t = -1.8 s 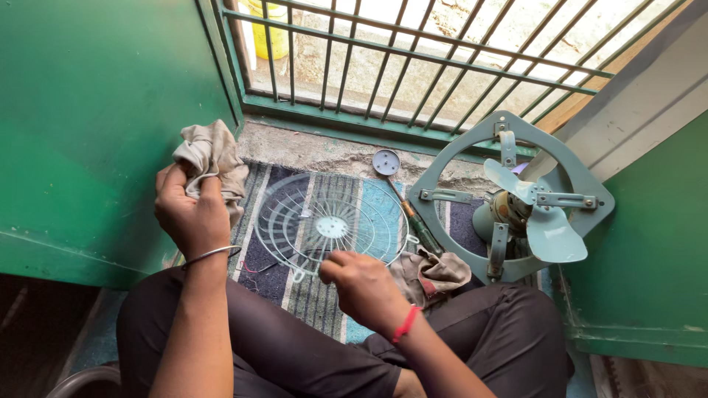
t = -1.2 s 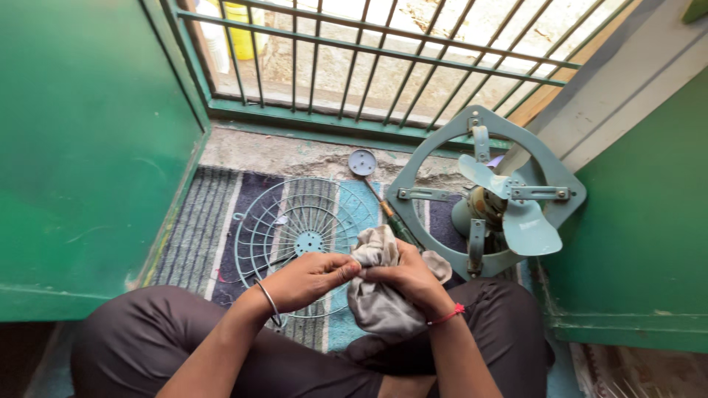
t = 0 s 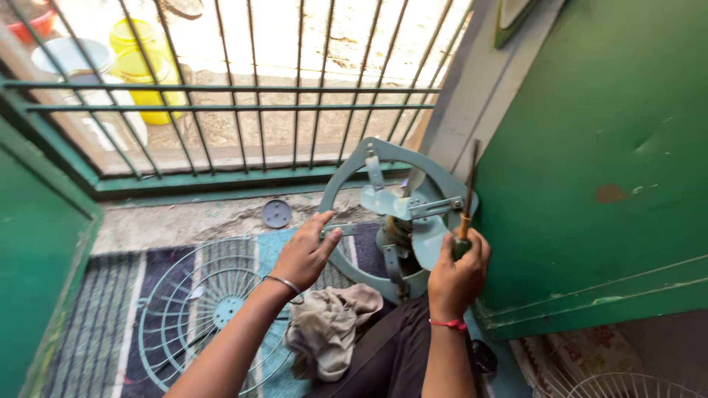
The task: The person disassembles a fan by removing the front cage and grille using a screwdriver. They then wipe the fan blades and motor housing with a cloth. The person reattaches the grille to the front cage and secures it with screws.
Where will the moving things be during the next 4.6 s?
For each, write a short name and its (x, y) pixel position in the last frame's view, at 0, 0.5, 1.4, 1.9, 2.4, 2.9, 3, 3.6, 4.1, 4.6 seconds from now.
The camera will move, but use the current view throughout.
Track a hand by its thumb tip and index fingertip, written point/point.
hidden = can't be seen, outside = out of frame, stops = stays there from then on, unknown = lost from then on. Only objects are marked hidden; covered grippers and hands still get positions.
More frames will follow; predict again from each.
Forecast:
light blue square fan frame with brackets: (393, 219) (395, 211) (220, 330) (213, 322) stops
green-handled screwdriver: (465, 221) (487, 222) (294, 263) (308, 238) (270, 220) (267, 215) (269, 213) (279, 206) (265, 209) (260, 212)
left hand: (338, 231)/(330, 211) (354, 210)/(349, 227) (175, 312)/(170, 317) (287, 301)/(257, 247) (285, 300)/(255, 247) (286, 297)/(257, 245) (286, 292)/(258, 247) (278, 275)/(255, 242) (262, 262)/(257, 242) (261, 263)/(257, 243)
right hand: (447, 230)/(463, 226) (456, 231)/(459, 227) (310, 285)/(318, 270) (323, 215)/(330, 207) (280, 207)/(284, 188) (263, 198)/(274, 193) (281, 163)/(280, 192) (299, 157)/(297, 185) (276, 156)/(274, 186) (275, 160)/(274, 188)

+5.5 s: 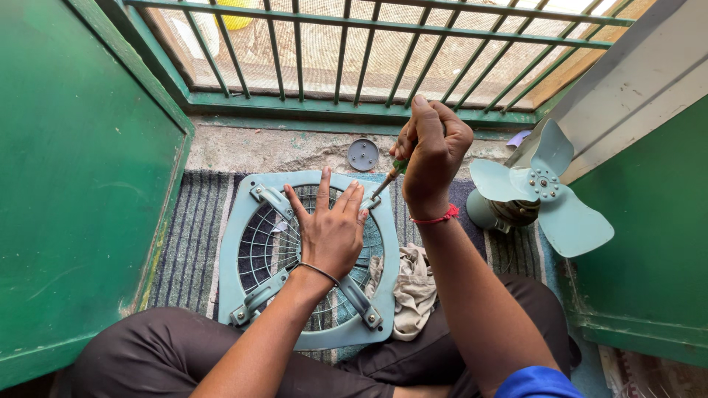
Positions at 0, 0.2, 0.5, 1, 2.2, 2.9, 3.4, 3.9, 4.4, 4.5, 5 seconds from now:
green-handled screwdriver: (399, 166) (399, 165) (403, 158) (416, 158) (416, 130) (414, 132) (410, 156) (406, 154) (418, 164) (417, 164) (424, 167)
left hand: (365, 211)/(361, 187) (365, 211)/(361, 186) (364, 211)/(361, 188) (365, 209)/(360, 188) (384, 183)/(394, 181) (378, 183)/(397, 173) (378, 187)/(394, 160) (425, 110)/(454, 116) (458, 127)/(468, 132) (457, 131)/(471, 123) (456, 141)/(474, 121)
right hand: (425, 99)/(414, 140) (417, 107)/(410, 143) (440, 86)/(427, 123) (450, 103)/(454, 132) (420, 77)/(418, 114) (405, 83)/(408, 113) (403, 119)/(414, 145) (386, 145)/(391, 135) (437, 129)/(413, 123) (429, 129)/(414, 127) (436, 128)/(420, 136)

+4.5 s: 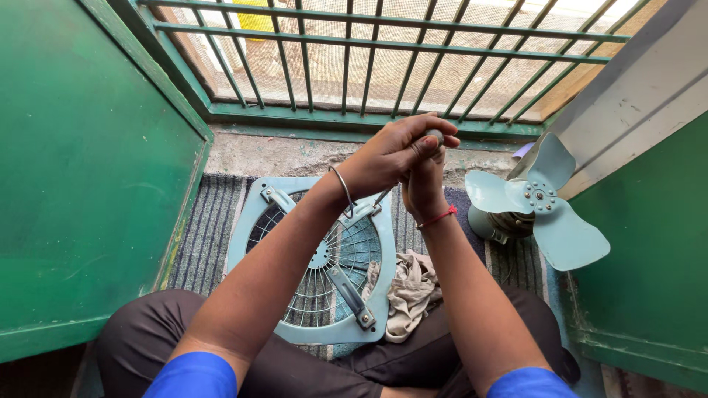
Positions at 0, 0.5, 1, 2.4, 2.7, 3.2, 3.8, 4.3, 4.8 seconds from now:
green-handled screwdriver: (407, 169) (414, 172) (401, 164) hidden (388, 170) (383, 181) (406, 166) (382, 173) (356, 179)
left hand: (439, 139)/(455, 132) (438, 148)/(458, 130) (375, 172)/(383, 202) (460, 100)/(441, 147) (454, 106)/(412, 144) (439, 84)/(416, 130) (484, 119)/(435, 138) (447, 129)/(409, 164) (376, 120)/(357, 162)
right hand: (422, 137)/(410, 134) (427, 136)/(413, 143) (374, 154)/(385, 174) (370, 157)/(383, 173) (367, 161)/(371, 165) (375, 150)/(373, 152) (380, 159)/(384, 163) (381, 166)/(379, 155) (337, 170)/(345, 188)

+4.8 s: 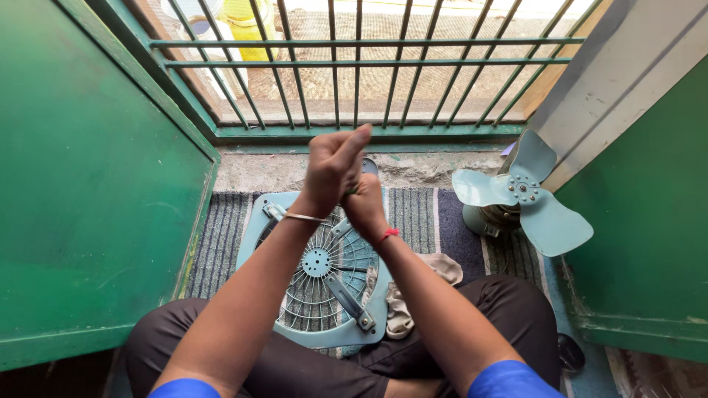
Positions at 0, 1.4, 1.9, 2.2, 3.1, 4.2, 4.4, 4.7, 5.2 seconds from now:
light blue round wire grille: (316, 263) (316, 263) (316, 263) (316, 263) (316, 263) (284, 274) (324, 263) (328, 267) (314, 249)
light blue square fan frame with brackets: (314, 268) (330, 102) (274, 74) (268, 94) stops
green-handled screwdriver: (352, 188) (396, 217) stops
small grey-blue round cap: (368, 168) (368, 168) (368, 168) (368, 168) (369, 159) (416, 230) (351, 242) (348, 249) (337, 235)
left hand: (363, 130)/(348, 168) (379, 135)/(378, 134) (317, 96)/(318, 92) (298, 100)/(281, 84) (219, 207)/(218, 199) (262, 220)/(266, 229) (281, 218)/(286, 224) (293, 216)/(295, 222) (307, 218)/(304, 201)
right hand: (333, 180)/(341, 196) (413, 97)/(415, 87) (343, 70)/(351, 67) (345, 115)/(366, 102) (372, 178)/(389, 155) (411, 238)/(425, 203) (389, 235)/(374, 218) (422, 229)/(366, 237) (410, 216)/(355, 225)

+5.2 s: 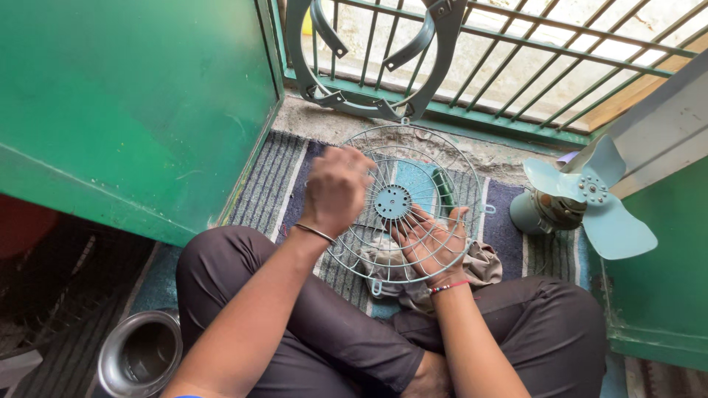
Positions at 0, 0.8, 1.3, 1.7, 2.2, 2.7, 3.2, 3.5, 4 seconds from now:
light blue round wire grille: (396, 203) (378, 199) (385, 203) (395, 219) (388, 203) (395, 218) stops
crumpled beige cloth: (400, 274) (400, 274) (400, 274) (400, 274) (441, 281) (519, 260) stops
left hand: (368, 184)/(368, 167) (357, 223)/(376, 203) (319, 189)/(323, 180) (332, 204)/(335, 198) (323, 198)/(326, 201) (331, 213)/(338, 207) (330, 214)/(330, 211) (331, 213)/(335, 206) (332, 212)/(338, 205)
right hand: (467, 206)/(408, 204) (452, 212)/(410, 217) (434, 242)/(436, 229) (441, 252)/(449, 244) (467, 284)/(472, 274) (446, 243)/(472, 216) (442, 252)/(468, 222) (449, 245)/(468, 221) (453, 245)/(468, 218)

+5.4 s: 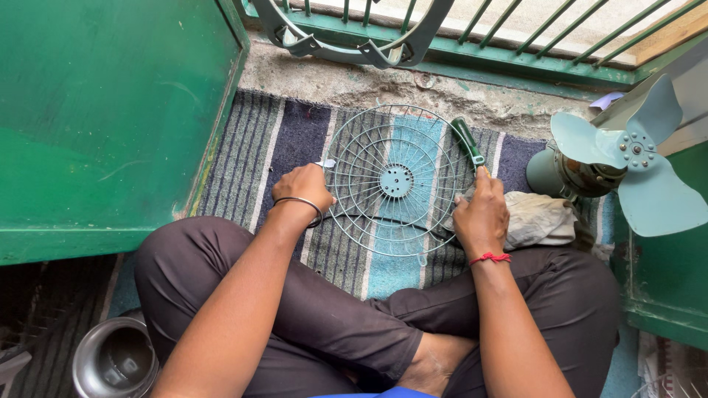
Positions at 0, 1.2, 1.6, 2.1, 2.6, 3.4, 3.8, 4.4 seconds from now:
left hand: (326, 198)/(317, 190) (325, 167)/(330, 151) (324, 166)/(329, 149) (325, 163)/(329, 146) (326, 163)/(329, 145) (376, 223)/(382, 148) stops
right hand: (461, 199)/(482, 169) (456, 223)/(479, 210) (456, 224)/(478, 215) (456, 225)/(477, 219) (443, 223)/(467, 187) (393, 223)/(420, 165) stops

